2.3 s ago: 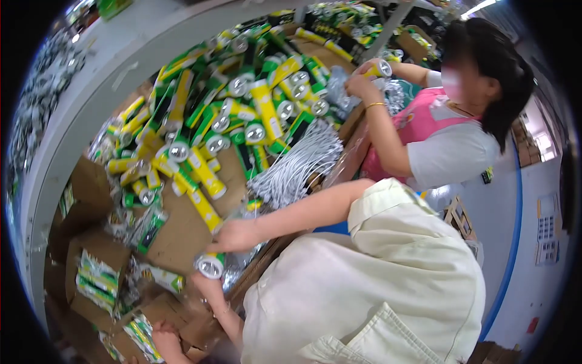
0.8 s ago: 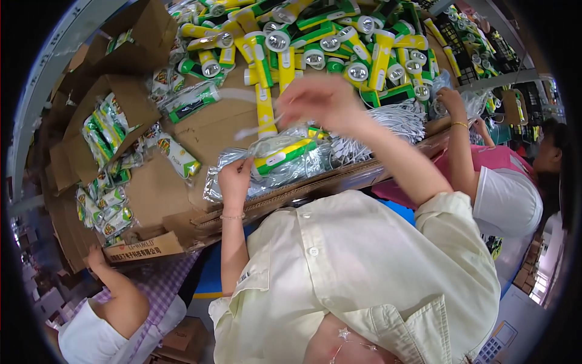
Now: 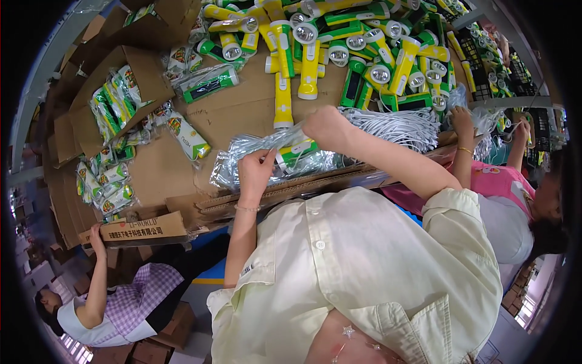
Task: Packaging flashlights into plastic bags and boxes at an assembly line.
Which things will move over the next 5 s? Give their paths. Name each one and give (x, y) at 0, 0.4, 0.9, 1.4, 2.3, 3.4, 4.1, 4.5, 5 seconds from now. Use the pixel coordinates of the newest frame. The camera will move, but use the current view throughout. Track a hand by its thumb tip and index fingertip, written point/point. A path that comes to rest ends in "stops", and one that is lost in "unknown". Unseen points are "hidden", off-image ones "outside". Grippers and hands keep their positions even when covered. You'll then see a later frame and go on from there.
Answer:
green and yellow flashlight: (298, 152) (301, 152) (307, 148) (307, 148) (303, 156) (148, 143) (167, 131) stops
clear printed plastic bag: (295, 147) (296, 147) (304, 145) (304, 144) (300, 155) (146, 141) (166, 127) stops
short white cable: (295, 133) (307, 139) (303, 126) (301, 129) hidden hidden hidden hidden hidden
left hand: (275, 151)/(273, 152) (274, 153)/(273, 155) (274, 152)/(273, 155) (272, 151)/(272, 159) (268, 158)/(270, 156) (112, 148)/(100, 162) (273, 160)/(267, 150) (278, 158)/(273, 157) (276, 157)/(270, 155)
right hand: (318, 138)/(317, 138) (311, 144)/(307, 141) (320, 123)/(317, 122) (320, 128)/(321, 125) (274, 155)/(269, 144) (291, 149)/(290, 142) (280, 155)/(278, 149) (288, 156)/(285, 152) (311, 158)/(303, 154)

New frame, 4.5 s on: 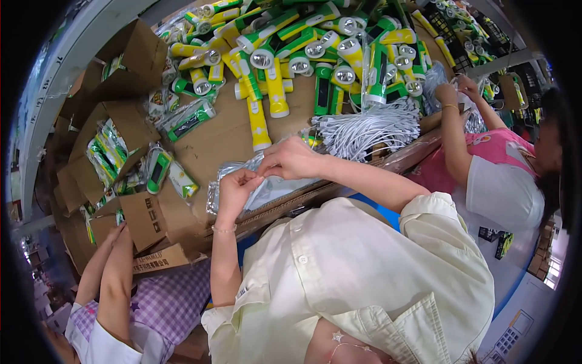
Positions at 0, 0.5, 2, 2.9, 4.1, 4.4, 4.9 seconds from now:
green and yellow flashlight: (257, 123) (257, 123) (264, 165) (283, 164) (280, 172) (283, 169) (272, 172)
clear printed plastic bag: (271, 173) (266, 166) (269, 171) (281, 160) (275, 164) (279, 164) (271, 173)
short white cable: hidden hidden hidden (355, 136) (271, 169) (282, 157) hidden
left hand: (261, 179)/(257, 179) (258, 179)/(253, 178) (240, 179)/(242, 174) (248, 173)/(243, 171) (257, 177)/(257, 177) (257, 179)/(257, 180) (254, 181)/(255, 176)
right hand: (268, 177)/(265, 173) (291, 174)/(283, 172) (279, 171)/(265, 159) (361, 133)/(361, 129) (286, 171)/(285, 170) (294, 159)/(291, 155) (256, 178)/(259, 165)

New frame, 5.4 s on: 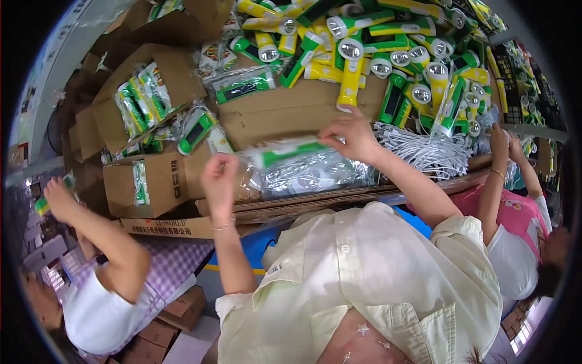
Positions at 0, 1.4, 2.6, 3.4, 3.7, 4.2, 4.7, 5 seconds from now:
green and yellow flashlight: (293, 150) (204, 144) (204, 144) (204, 144) (204, 144) (204, 144) hidden hidden
clear printed plastic bag: (289, 148) (207, 143) (207, 143) (207, 143) (207, 143) (207, 143) hidden hidden
green and yellow flashlight: (350, 80) (350, 80) (320, 102) (331, 165) (336, 162) (325, 169) (330, 165) (346, 155)
clear printed plastic bag: hidden (319, 162) (318, 161) (333, 154) (334, 155) (323, 168) (327, 158) (344, 150)
short white cable: hidden hidden hidden hidden (386, 152) (301, 167) (328, 144) hidden
left hand: (235, 157)/(235, 160) (306, 169)/(302, 165) (287, 160)/(279, 166) (306, 160)/(303, 157) (299, 158)/(295, 157) (300, 158)/(296, 159) (304, 164)/(303, 161) (292, 166)/(295, 165)
right hand: (322, 141)/(325, 139) (333, 163)/(332, 163) (327, 119)/(324, 91) (334, 170)/(334, 164) (392, 153)/(392, 150) (320, 162)/(318, 158) (352, 153)/(352, 152) (300, 169)/(300, 161)

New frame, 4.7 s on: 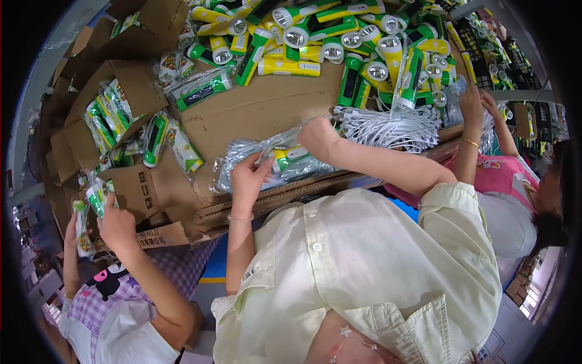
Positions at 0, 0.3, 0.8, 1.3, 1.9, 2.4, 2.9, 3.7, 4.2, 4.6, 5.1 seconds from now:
green and yellow flashlight: (294, 157) (308, 143) (217, 142) (157, 151) (157, 151) (157, 151) (157, 151) hidden hidden hidden hidden
clear printed plastic bag: (290, 150) (305, 140) (214, 141) (157, 149) (157, 149) (157, 149) (157, 149) hidden hidden hidden hidden
green and yellow flashlight: (305, 11) (305, 11) (305, 11) (305, 11) (305, 11) (305, 11) (305, 11) (298, 14) (307, 160) (319, 116) (288, 146)
left hand: (266, 159)/(266, 157) (255, 163)/(258, 162) (165, 159)/(166, 162) (182, 145)/(176, 137) (278, 157)/(275, 154) (266, 169)/(262, 168) (268, 167)/(265, 162) (253, 164)/(244, 171) (253, 160)/(246, 168) (258, 161)/(252, 161) (257, 160)/(257, 153)
right hand: (314, 141)/(314, 141) (261, 163)/(260, 156) (271, 130)/(273, 123) (286, 160)/(285, 153) (285, 155)/(284, 152) (292, 159)/(289, 159) (302, 164)/(289, 163) (310, 15)/(301, 2) (307, 147)/(294, 146) (318, 151)/(313, 126) (298, 153)/(288, 140)

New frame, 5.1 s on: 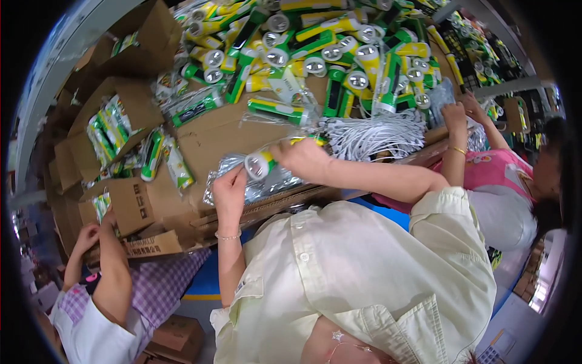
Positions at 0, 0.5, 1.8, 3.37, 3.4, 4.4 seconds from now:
clear printed plastic bag: (273, 169) (284, 158) (276, 159) (279, 157) (280, 156) (282, 144)
short white cable: hidden (342, 131) (258, 170) (280, 145) (279, 147) hidden
left hand: (246, 170)/(247, 164) (250, 170)/(247, 174) (253, 166)/(250, 168) (257, 167)/(253, 163) (257, 168)/(254, 164) (238, 176)/(240, 176)
right hand: (285, 163)/(275, 150) (341, 132)/(341, 125) (287, 154)/(284, 149) (297, 148)/(304, 145) (295, 149)/(302, 145) (247, 174)/(249, 168)

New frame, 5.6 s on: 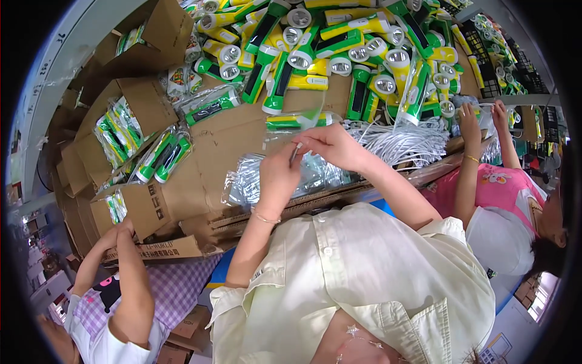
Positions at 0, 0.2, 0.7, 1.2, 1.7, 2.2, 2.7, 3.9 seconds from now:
clear plastic bag: (302, 126) (305, 161) (309, 174) (301, 168) (305, 172) (294, 177) (293, 177) (296, 169)
bagged green and yellow flashlight: (416, 92) (416, 92) (416, 92) (416, 92) (416, 92) (270, 116) (180, 170) (180, 170)
bagged green and yellow flashlight: (298, 121) (298, 121) (298, 121) (298, 121) (298, 121) (289, 128) (283, 133) (182, 190)
left hand: (305, 155)/(299, 145) (299, 171)/(292, 172) (303, 179)/(298, 173) (285, 180)/(280, 177) (270, 181)/(267, 186) (263, 192)/(261, 193) (267, 193)/(264, 193) (267, 179)/(263, 184)
right hand: (303, 144)/(298, 140) (312, 155)/(307, 146) (312, 177)/(310, 175) (324, 178)/(316, 178) (367, 142)/(370, 134) (292, 138)/(293, 96) (294, 141)/(287, 121) (341, 40)/(335, 31)

